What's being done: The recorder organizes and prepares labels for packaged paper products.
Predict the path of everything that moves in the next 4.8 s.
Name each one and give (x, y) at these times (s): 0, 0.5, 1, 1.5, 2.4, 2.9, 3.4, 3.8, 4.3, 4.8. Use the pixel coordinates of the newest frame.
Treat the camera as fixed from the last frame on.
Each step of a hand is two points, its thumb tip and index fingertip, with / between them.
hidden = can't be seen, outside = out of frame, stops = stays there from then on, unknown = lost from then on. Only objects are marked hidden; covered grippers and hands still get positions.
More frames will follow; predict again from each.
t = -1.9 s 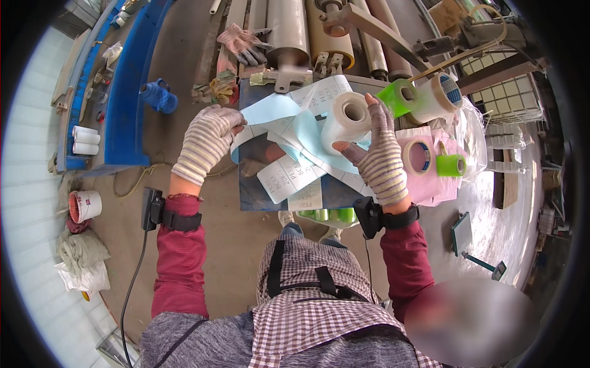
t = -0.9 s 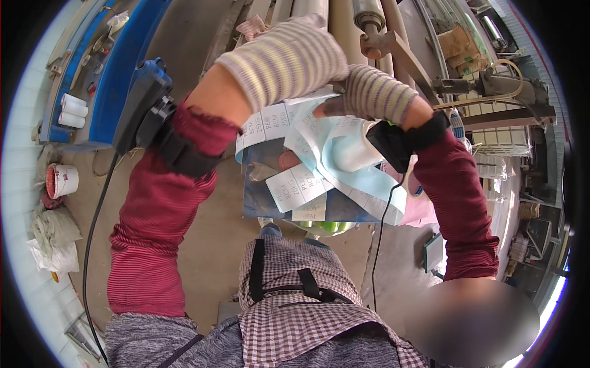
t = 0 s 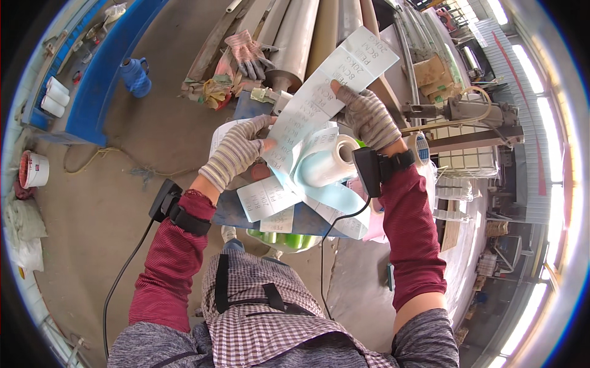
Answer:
white 25KG label strip: (224, 134) (224, 134) (224, 134) (232, 145) (242, 105) (246, 109) (221, 112) (394, 110) (369, 132) (350, 156)
long 20KG label strip with blue backing: (318, 101) (329, 142) (308, 213) stops
left hand: (271, 142)/(275, 122) (254, 138)/(259, 130) (205, 133)/(203, 122) (198, 138)/(195, 139) (180, 43)/(183, 39) (184, 58)/(190, 57) (176, 46)/(209, 27) (273, 102)/(295, 31) (252, 131)/(304, 134) (269, 198)/(295, 156)
right hand: (335, 83)/(328, 81) (351, 150)/(332, 141) (310, 244)/(289, 236) (300, 254)/(286, 253) (310, 262)/(302, 250) (273, 187)/(276, 158) (230, 161)/(229, 142) (489, 96)/(464, 83) (463, 93)/(453, 81) (450, 115)/(443, 107)

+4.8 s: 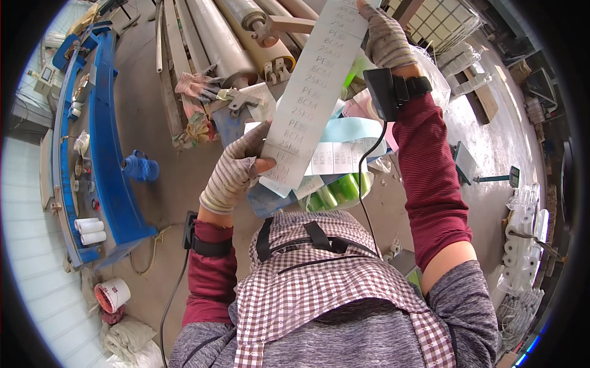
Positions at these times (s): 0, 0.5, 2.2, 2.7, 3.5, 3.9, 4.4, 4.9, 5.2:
clear plastic film roll: (314, 100) (314, 100) (320, 99) (312, 67) stops
white 25KG label strip: (313, 92) (317, 112) (281, 101) (252, 135) (269, 122) stops
long 20KG label strip with blue backing: (334, 158) (334, 158) (334, 158) (334, 158) (334, 158) (334, 158) (316, 169) (236, 150) (253, 119)
folded blue-backed label strip: (350, 130) (350, 130) (350, 130) (350, 130) (325, 130) (317, 126) (309, 124) (332, 132) (360, 135)
left hand: (274, 164)/(275, 124) (274, 183)/(278, 145) (269, 101)/(269, 89) (271, 101)/(273, 90) (274, 140)/(268, 115) (289, 178)/(280, 159) (271, 206)/(269, 186) (176, 149)/(181, 118) (217, 106)/(216, 94)
right hand: outside (360, 50)/(358, 40) (327, 113)/(330, 91) (315, 74)/(316, 54) (362, 155)/(364, 129) (361, 144)/(363, 127) (360, 143)/(362, 127) (355, 152)/(361, 127) (345, 174)/(335, 151)

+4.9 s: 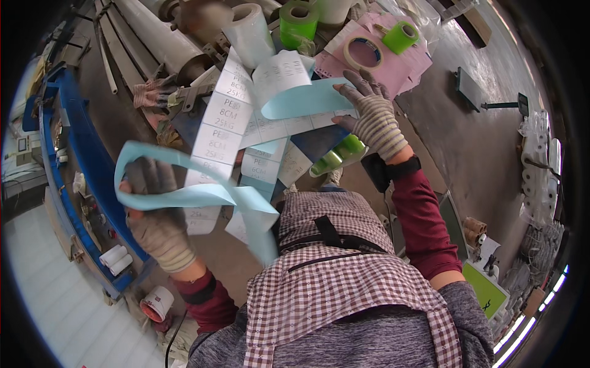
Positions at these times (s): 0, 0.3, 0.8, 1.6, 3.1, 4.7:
long 20KG label strip with blue backing: (175, 195) (193, 137) (251, 138) (301, 217) (320, 219) (334, 155)
folded blue-backed label strip: (304, 101) (339, 97) (339, 97) (339, 97) (355, 106) (339, 52)
left hand: (126, 211)/(121, 173) (143, 146)/(146, 124) (174, 122)/(176, 117) (237, 252)/(230, 251) (297, 229)/(294, 220) (315, 164)/(312, 149)
right hand: (339, 118)/(339, 86) (320, 170)/(306, 133) (337, 178)/(327, 175) (393, 225)/(383, 218) (374, 109)/(377, 107) (374, 102)/(364, 100)

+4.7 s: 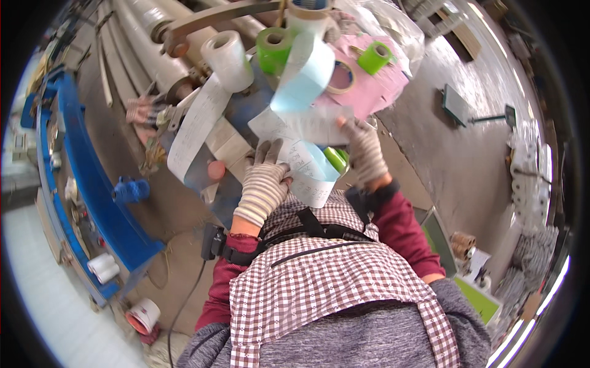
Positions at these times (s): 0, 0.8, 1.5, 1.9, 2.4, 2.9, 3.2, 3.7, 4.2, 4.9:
long 20KG label strip with blue backing: (309, 175) (310, 184) (309, 186) (308, 171) (301, 149) (316, 208) (298, 169) (302, 167) (302, 167) (292, 181)
folded blue-backed label strip: (304, 78) (302, 99) (295, 89) (295, 86) (190, 154) (214, 134) (233, 138) (230, 139) (228, 139) (220, 147)
thin masking tape ring: (340, 76) (340, 76) (340, 76) (340, 76) (340, 76) (340, 76) (340, 76) (340, 76) (308, 73) (257, 102)
left hand: (288, 183)/(285, 170) (286, 184)/(283, 172) (288, 184)/(285, 174) (292, 181)/(288, 172) (318, 181)/(308, 167) (295, 186)/(290, 167) (287, 176)/(289, 163) (265, 155)/(261, 150) (265, 158)/(261, 151) (261, 173)/(260, 167)
right hand: (339, 123)/(332, 121) (344, 83)/(330, 89) (314, 94)/(314, 90) (318, 71)/(318, 75) (218, 134)/(217, 136) (253, 108)/(252, 112) (264, 109)/(266, 110) (305, 115)/(307, 105) (314, 102)/(311, 90) (285, 112)/(276, 95)

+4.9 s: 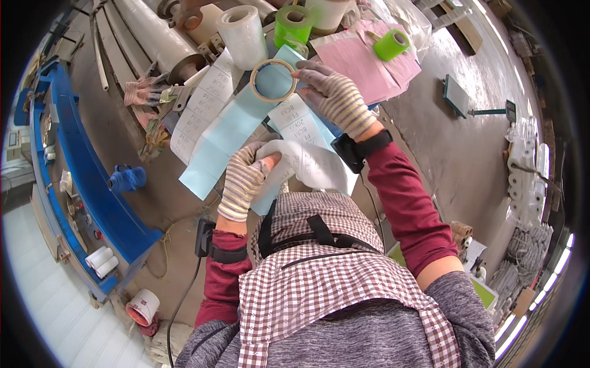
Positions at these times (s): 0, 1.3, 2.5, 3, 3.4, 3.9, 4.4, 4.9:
long 20KG label strip with blue backing: (309, 164) (425, 209) (435, 205) (415, 202) (428, 194) (402, 173) (370, 168) (203, 122)
left hand: (279, 155)/(276, 148) (359, 160)/(358, 154) (438, 215)/(430, 217) (430, 191)/(428, 185) (409, 147)/(397, 147) (399, 148)/(431, 169) (387, 170)/(388, 150) (195, 133)/(195, 105)
right hand: (305, 92)/(296, 73) (451, 250)/(437, 239) (482, 192)/(472, 181) (462, 202)/(450, 195) (454, 199)/(444, 189) (452, 134)/(440, 128) (432, 123)/(412, 118) (345, 135)/(345, 121)

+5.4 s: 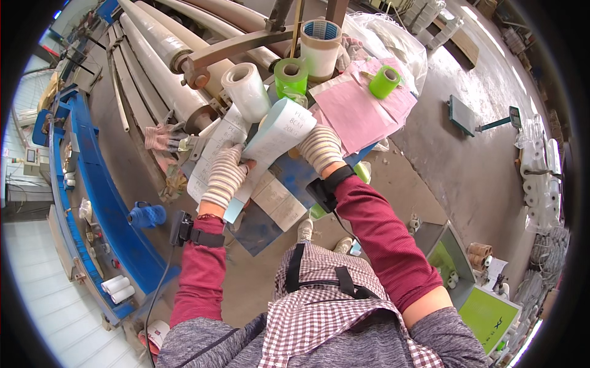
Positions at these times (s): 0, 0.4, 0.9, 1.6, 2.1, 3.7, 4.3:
clear plastic film roll: (246, 91) (246, 91) (246, 91) (246, 91) (254, 75) (249, 91) hidden
white 25KG label strip: (214, 147) (214, 147) (214, 147) (220, 133) (211, 130) hidden hidden
long 20KG label strip with blue backing: (272, 140) (277, 140) (278, 143) (254, 184) (272, 153) (270, 139) hidden
folded blue-backed label strip: (234, 210) (234, 210) (229, 204) (220, 196) (241, 193) hidden hidden
thin masking tape ring: (310, 124) (338, 118) (337, 116) (337, 116) (337, 116) (337, 116) hidden
left hand: (251, 165)/(241, 148) (256, 162)/(251, 134) (255, 154)/(249, 130) (214, 131)/(208, 125) (199, 148)/(194, 144) (269, 141)/(260, 119) (240, 145)/(241, 131)
right hand: (300, 143)/(302, 140) (356, 115)/(367, 114) (300, 128)/(306, 113) (278, 128)/(274, 116) (265, 96)/(264, 89) (360, 231)/(357, 229) (353, 263)/(355, 258)

